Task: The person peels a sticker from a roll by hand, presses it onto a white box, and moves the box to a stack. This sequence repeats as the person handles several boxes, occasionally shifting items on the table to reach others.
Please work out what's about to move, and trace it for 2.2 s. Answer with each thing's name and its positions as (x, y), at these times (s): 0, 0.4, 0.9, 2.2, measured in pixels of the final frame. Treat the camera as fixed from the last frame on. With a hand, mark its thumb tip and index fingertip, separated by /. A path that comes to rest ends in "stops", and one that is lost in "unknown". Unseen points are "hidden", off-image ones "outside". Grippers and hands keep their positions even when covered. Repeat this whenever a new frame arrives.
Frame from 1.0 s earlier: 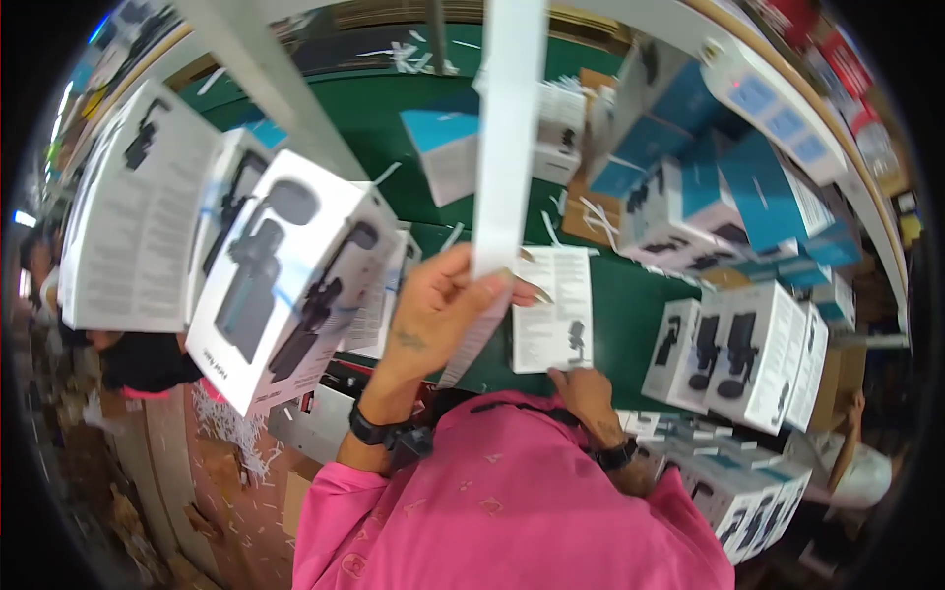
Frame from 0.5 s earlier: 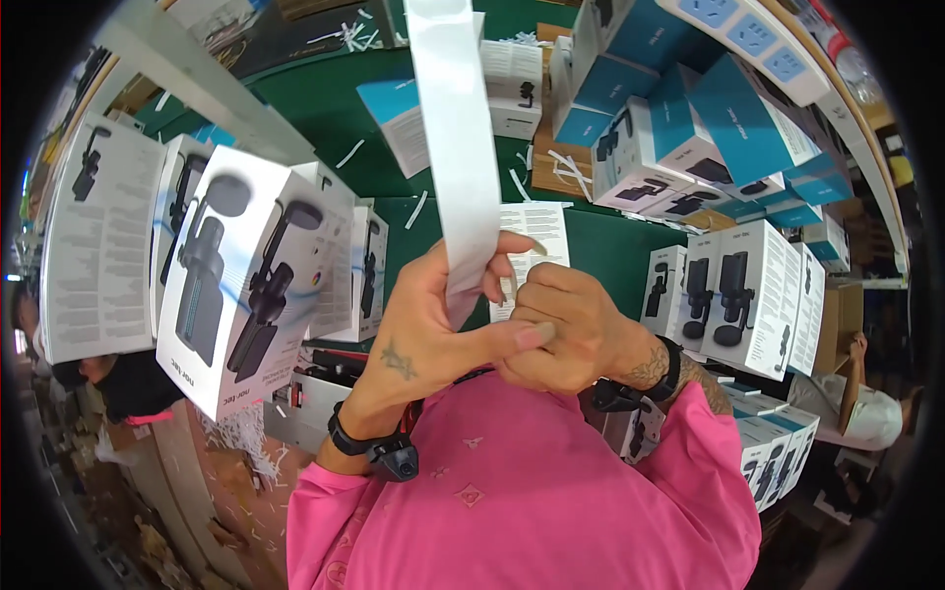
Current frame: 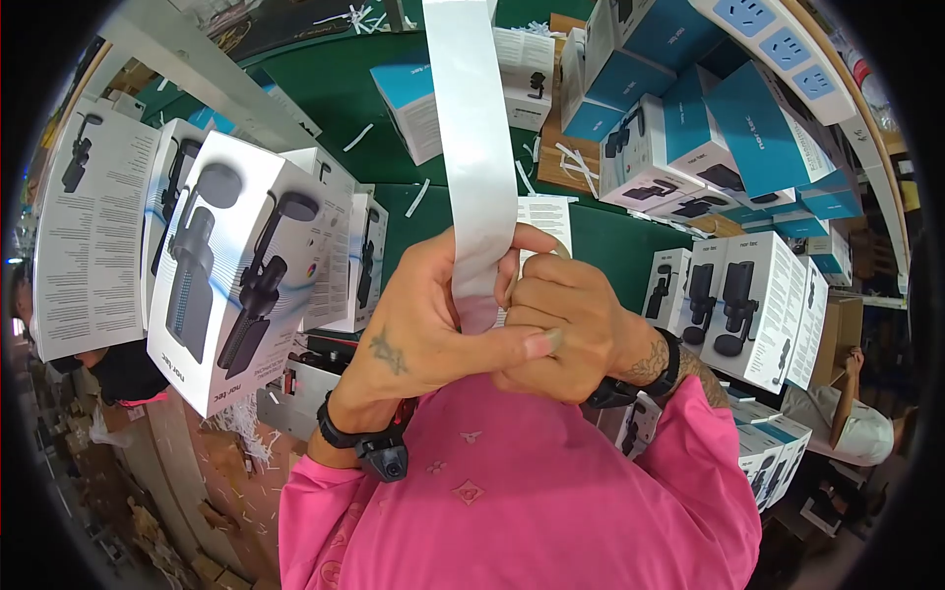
long white sticker backing strip: (478, 155) (476, 158) (462, 131) (427, 116)
left hand: (550, 341)/(541, 244) (546, 353)/(535, 240) (476, 240)/(489, 180) (444, 224)/(457, 174)
right hand: (500, 342)/(532, 350) (494, 344)/(523, 349) (548, 274)/(569, 278) (585, 120)/(581, 93)

